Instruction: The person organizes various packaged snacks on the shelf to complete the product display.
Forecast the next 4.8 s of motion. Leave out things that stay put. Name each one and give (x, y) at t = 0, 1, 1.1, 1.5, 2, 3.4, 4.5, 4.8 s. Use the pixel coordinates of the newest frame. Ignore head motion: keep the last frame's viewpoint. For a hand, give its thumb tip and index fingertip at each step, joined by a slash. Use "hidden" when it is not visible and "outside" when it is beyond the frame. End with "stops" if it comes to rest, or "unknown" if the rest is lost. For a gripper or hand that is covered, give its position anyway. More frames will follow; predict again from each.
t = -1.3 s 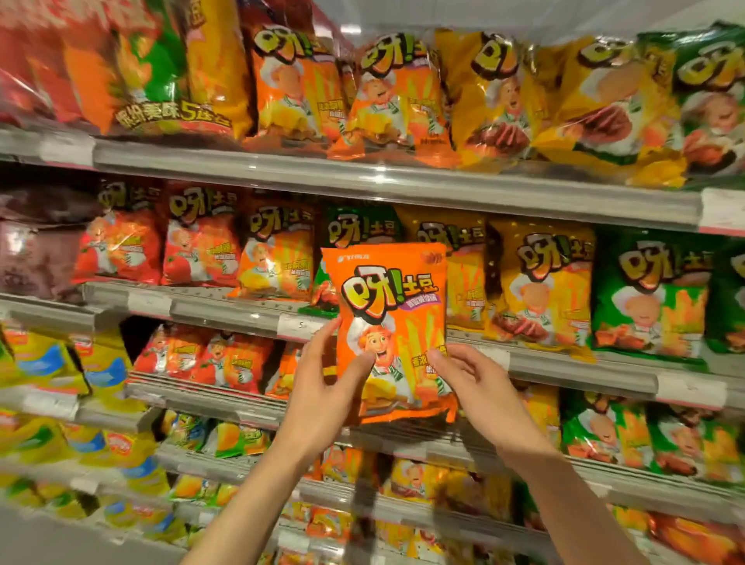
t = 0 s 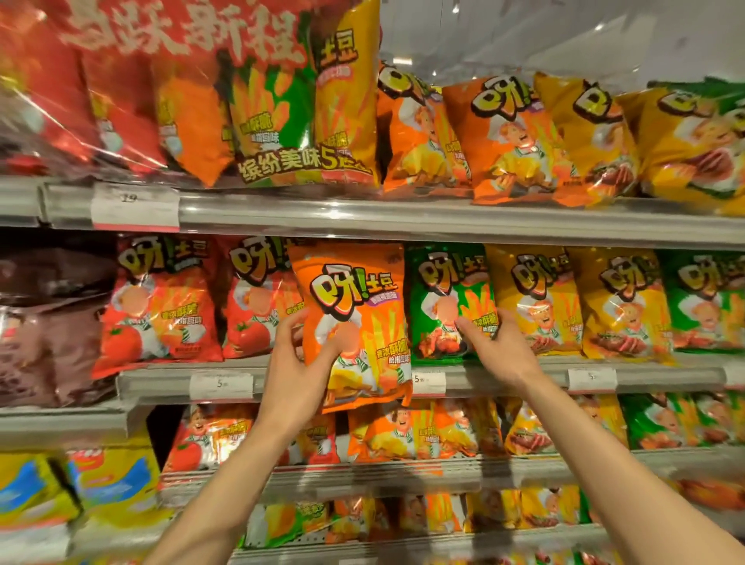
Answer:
orange potato snack bag: (355, 324) (380, 318) (401, 315) (454, 298) (460, 300) (456, 290) hidden hidden
green potato snack bag: (452, 303) (489, 313) (514, 316) (581, 317) (578, 319) (521, 377) outside outside
left hand: (345, 331)/(312, 304) (364, 323)/(337, 299) (393, 314)/(362, 293) (444, 289)/(406, 278) (450, 305)/(418, 278) (512, 394)/(462, 344) outside outside
right hand: (458, 318)/(491, 308) (492, 330)/(527, 302) (518, 336)/(557, 311) (581, 343)/(614, 324) (577, 349)/(608, 329) (536, 388)/(529, 381) outside outside

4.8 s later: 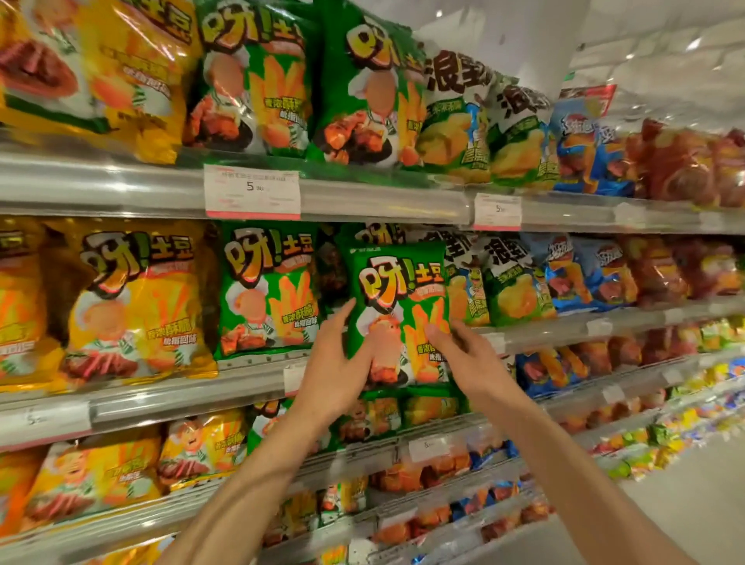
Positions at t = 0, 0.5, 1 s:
green potato snack bag: (402, 317) (388, 279) (392, 281)
left hand: (382, 321)/(355, 293) (381, 275)/(341, 251) (375, 282)/(347, 253)
right hand: (431, 316)/(440, 309) (402, 279)/(400, 281) (408, 288)/(418, 256)

